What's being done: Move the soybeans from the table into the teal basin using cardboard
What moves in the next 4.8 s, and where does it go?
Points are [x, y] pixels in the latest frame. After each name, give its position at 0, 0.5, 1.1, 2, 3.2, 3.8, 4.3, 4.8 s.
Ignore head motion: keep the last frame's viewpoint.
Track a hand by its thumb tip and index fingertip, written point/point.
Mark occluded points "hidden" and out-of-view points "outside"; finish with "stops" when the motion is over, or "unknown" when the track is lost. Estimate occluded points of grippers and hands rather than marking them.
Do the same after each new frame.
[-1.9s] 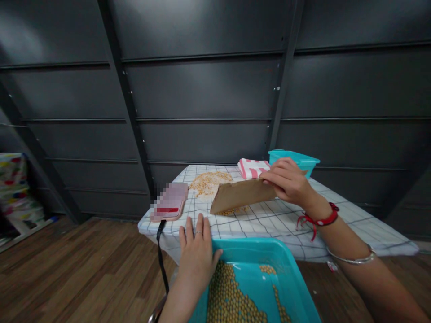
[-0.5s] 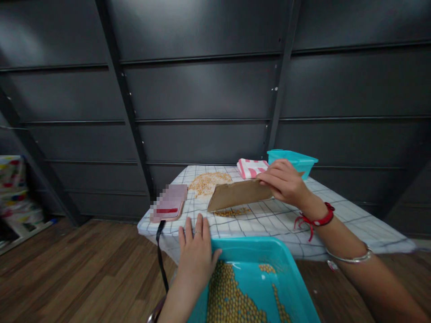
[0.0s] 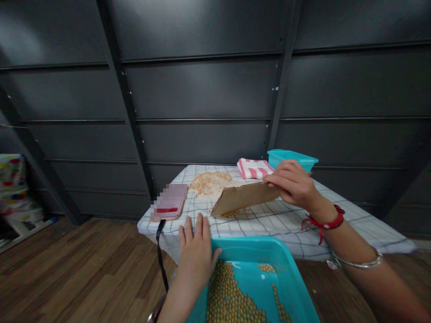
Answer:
brown cardboard strip: [253, 194] [259, 196] [266, 198] [273, 203] [288, 203] [296, 203] [305, 219] [290, 216]
small pile of soybeans: [233, 213] [235, 214] [237, 214] [241, 221] [245, 227] [245, 227] [245, 232] [237, 230]
left hand: [212, 245]/[206, 218] [212, 245]/[206, 218] [212, 245]/[207, 218] [212, 245]/[206, 218] [197, 249]/[207, 220] stops
right hand: [269, 182]/[261, 183] [275, 186]/[268, 186] [281, 186]/[272, 188] [289, 190]/[281, 192] [300, 190]/[290, 193] [307, 191]/[302, 191] [316, 207]/[306, 205] unknown

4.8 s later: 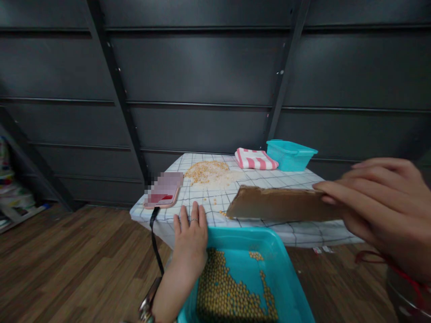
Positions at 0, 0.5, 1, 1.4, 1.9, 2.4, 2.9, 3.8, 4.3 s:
brown cardboard strip: [294, 204] [279, 201] [284, 197] [258, 185] [252, 190] [255, 196] [258, 200] [279, 202] [258, 193]

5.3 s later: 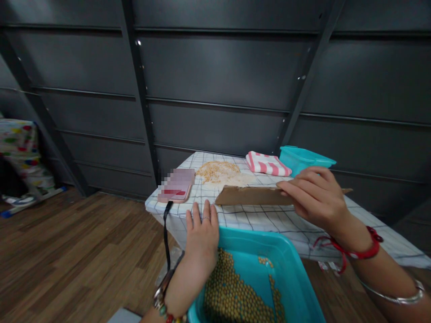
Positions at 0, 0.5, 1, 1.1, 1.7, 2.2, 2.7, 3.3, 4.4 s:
brown cardboard strip: [273, 196] [290, 206] [301, 181] [298, 180] [289, 181] [294, 183] [298, 187] [306, 193] hidden
right hand: [284, 188]/[276, 188] [316, 195]/[302, 197] [315, 172]/[310, 173] [309, 171]/[307, 172] [293, 173]/[288, 174] [299, 176]/[293, 176] [306, 181]/[298, 183] [317, 191]/[307, 191] unknown

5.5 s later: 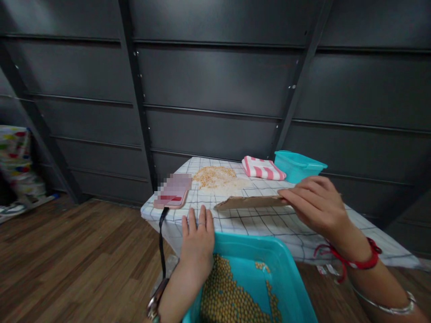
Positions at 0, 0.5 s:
brown cardboard strip: [271, 201] [253, 190]
right hand: [283, 197]/[277, 197] [260, 191]/[255, 193]

